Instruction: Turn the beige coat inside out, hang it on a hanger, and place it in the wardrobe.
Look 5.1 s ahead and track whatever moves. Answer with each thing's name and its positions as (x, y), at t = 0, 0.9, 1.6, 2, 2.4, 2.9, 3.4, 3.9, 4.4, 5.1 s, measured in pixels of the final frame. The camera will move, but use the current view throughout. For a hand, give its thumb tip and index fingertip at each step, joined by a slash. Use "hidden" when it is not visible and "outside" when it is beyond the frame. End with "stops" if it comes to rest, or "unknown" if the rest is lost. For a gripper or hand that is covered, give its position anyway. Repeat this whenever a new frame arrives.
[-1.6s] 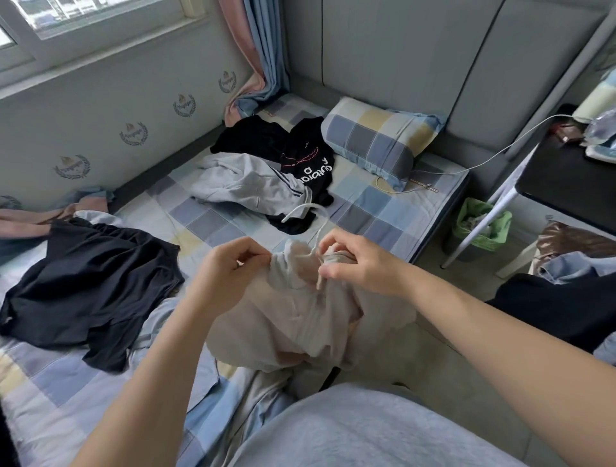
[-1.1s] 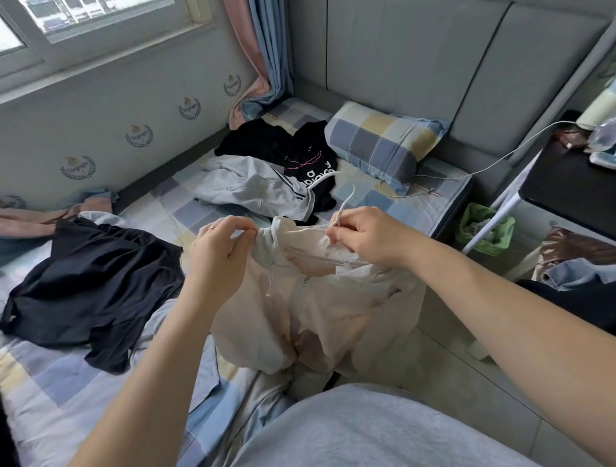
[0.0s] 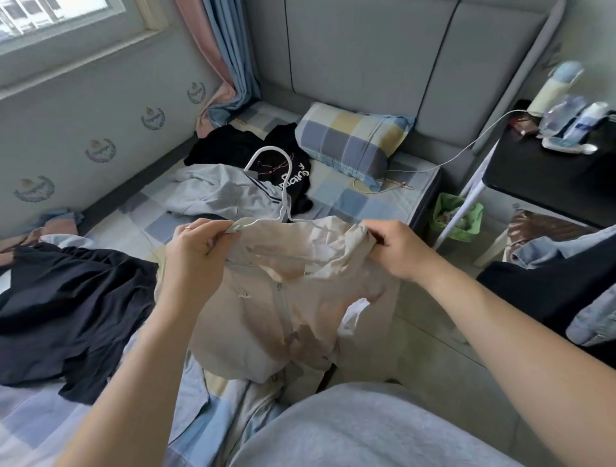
beige zip-up hooded coat: (287, 300) (344, 202) (391, 106) (358, 118) (321, 160) (325, 172) (355, 174) (353, 190) (365, 202) (343, 199)
white wire hanger: (286, 210) (338, 12) outside outside outside outside outside outside (392, 14) (345, 59)
left hand: (232, 232)/(241, 229) outside/(288, 12) outside outside outside/(174, 25) (214, 31)/(190, 3) (158, 30)/(176, 33) (200, 126)/(168, 118) (230, 104)/(233, 98) (259, 79)/(270, 91)
right hand: (360, 242)/(349, 246) (438, 93)/(416, 103) outside (498, 4)/(499, 5) (483, 59)/(468, 43) (473, 63)/(464, 59) (499, 73)/(484, 71) (526, 65)/(515, 52) (497, 81)/(485, 79) (483, 21)/(462, 31)

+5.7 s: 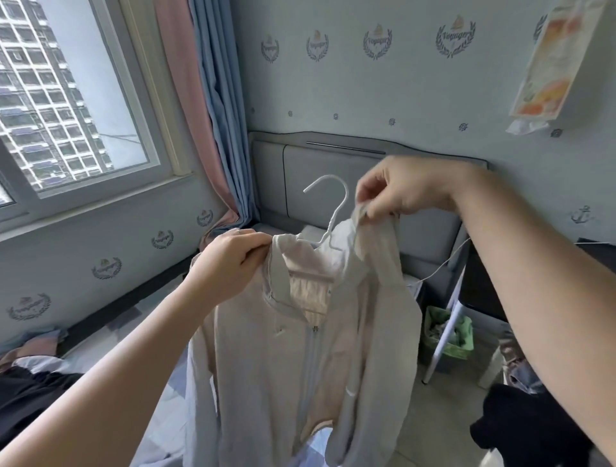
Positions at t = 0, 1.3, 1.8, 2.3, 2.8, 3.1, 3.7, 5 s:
beige zip-up hooded coat: (308, 351) (317, 338) (367, 358) outside outside hidden hidden hidden
white wire hanger: (327, 235) (337, 202) (412, 228) outside hidden hidden hidden hidden
left hand: (265, 246)/(274, 246) (241, 219)/(253, 224) (317, 239)/(321, 250) (582, 313)/(601, 335) outside unknown
right hand: (363, 220)/(360, 218) (342, 214)/(346, 228) (458, 272)/(453, 256) outside unknown

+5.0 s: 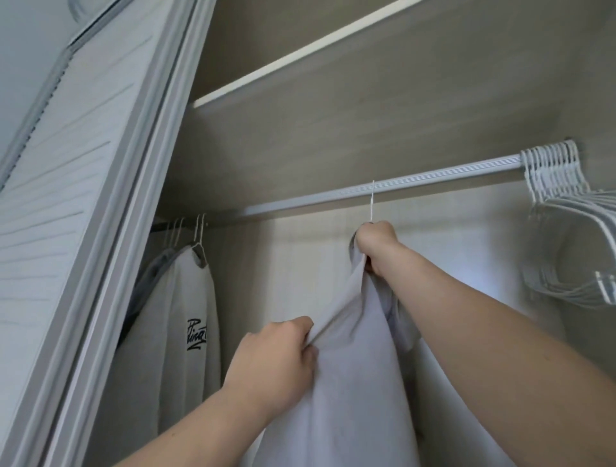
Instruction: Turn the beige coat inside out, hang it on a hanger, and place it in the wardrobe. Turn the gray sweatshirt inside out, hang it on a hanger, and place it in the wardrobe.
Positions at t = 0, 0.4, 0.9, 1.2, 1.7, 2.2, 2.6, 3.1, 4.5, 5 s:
beige zip-up hooded coat: (356, 371) (345, 386) (302, 408) (253, 406) (196, 401) (192, 407) (185, 442) hidden hidden hidden
white wire hanger: (372, 214) (370, 220) (304, 228) (259, 236) (210, 244) (207, 247) (185, 253) hidden hidden hidden
left hand: (315, 341)/(299, 345) (295, 365)/(282, 367) (246, 384)/(231, 394) (198, 383)/(202, 386) (161, 374)/(172, 372) (163, 357)/(175, 345) outside/(9, 357) unknown
right hand: (364, 237)/(354, 237) (325, 277)/(349, 260) (303, 258)/(310, 265) (266, 259)/(272, 268) (210, 270)/(209, 276) (201, 275)/(207, 264) (107, 314)/(117, 256) unknown

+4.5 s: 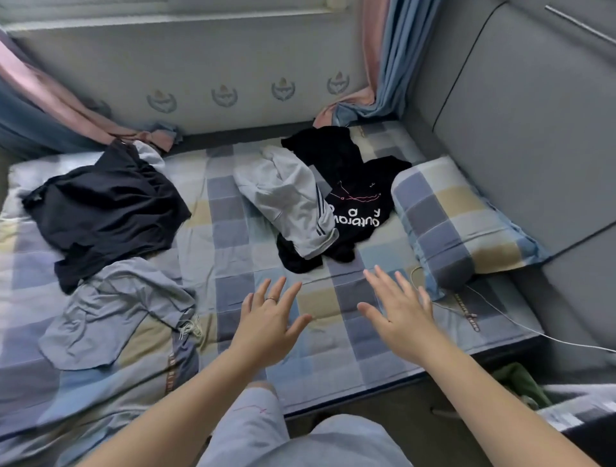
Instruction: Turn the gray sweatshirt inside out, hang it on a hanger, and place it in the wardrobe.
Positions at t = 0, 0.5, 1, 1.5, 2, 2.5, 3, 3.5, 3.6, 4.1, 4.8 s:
gray sweatshirt with navy stripes: (287, 197) (287, 197) (287, 197) (287, 197) (280, 200) (282, 202) (289, 225) (287, 241) (286, 240) (285, 253) (274, 280)
left hand: (308, 312)/(298, 279) (258, 247)/(255, 233) (246, 207)/(240, 197) (269, 203)/(259, 185) (269, 183)/(258, 176) (263, 183)/(258, 183) (272, 222)/(269, 223) (271, 240)/(267, 244) (270, 238)/(266, 242) (265, 267)/(259, 274) (229, 285)/(227, 289)
right hand: (362, 301)/(365, 268) (285, 238)/(293, 221) (279, 204)/(284, 191) (281, 190)/(282, 177) (272, 179)/(280, 163) (275, 175)/(282, 172) (282, 204)/(282, 201) (271, 222)/(272, 214) (271, 220)/(272, 214) (267, 244)/(268, 238) (239, 257)/(234, 251)

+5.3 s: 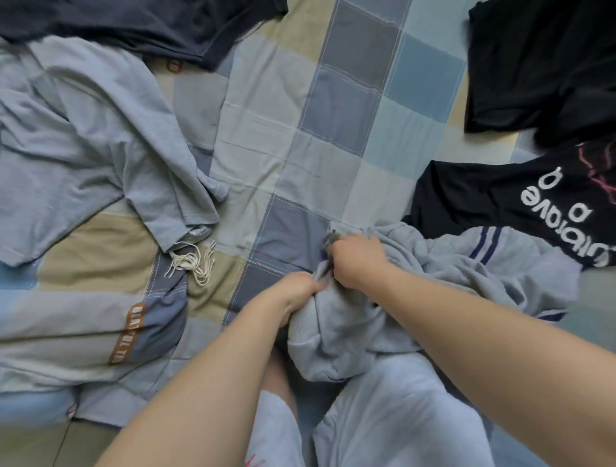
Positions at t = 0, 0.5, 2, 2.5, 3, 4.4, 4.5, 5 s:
gray sweatshirt with navy stripes: (404, 289) (427, 325) hidden hidden hidden hidden hidden hidden
left hand: (329, 285)/(325, 290) (321, 366)/(344, 335) unknown
right hand: (339, 257)/(332, 252) (408, 356)/(403, 352) unknown

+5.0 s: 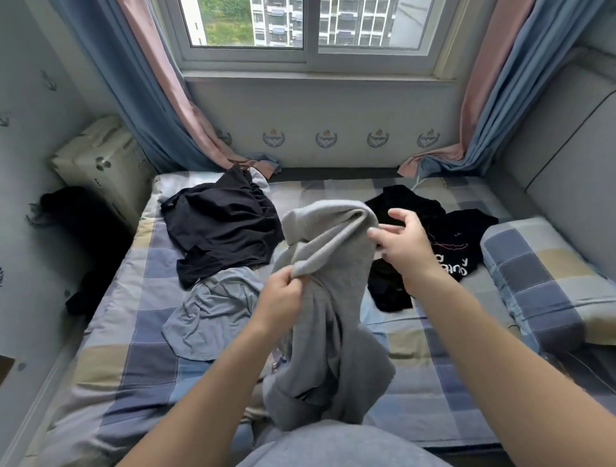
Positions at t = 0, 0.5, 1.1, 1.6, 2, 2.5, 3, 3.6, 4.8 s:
gray sweatshirt with navy stripes: (327, 313) (298, 340) (315, 319) (308, 336) (305, 340) (318, 338) (314, 344) (317, 346) (344, 354)
left hand: (304, 274)/(312, 285) (296, 252)/(308, 263) (322, 329)/(310, 310) (286, 280)/(287, 298) (285, 277)/(293, 294) (279, 347)/(287, 355) (262, 327)/(276, 326) (271, 316)/(288, 320) (299, 326)/(307, 329)
right hand: (369, 229)/(383, 213) (294, 337)/(304, 322) (333, 268)/(321, 272) (287, 350)/(298, 315) (341, 314)/(325, 311) (353, 278)/(340, 271) (362, 308)/(353, 311) (370, 298)/(351, 315) (411, 344)/(391, 337)

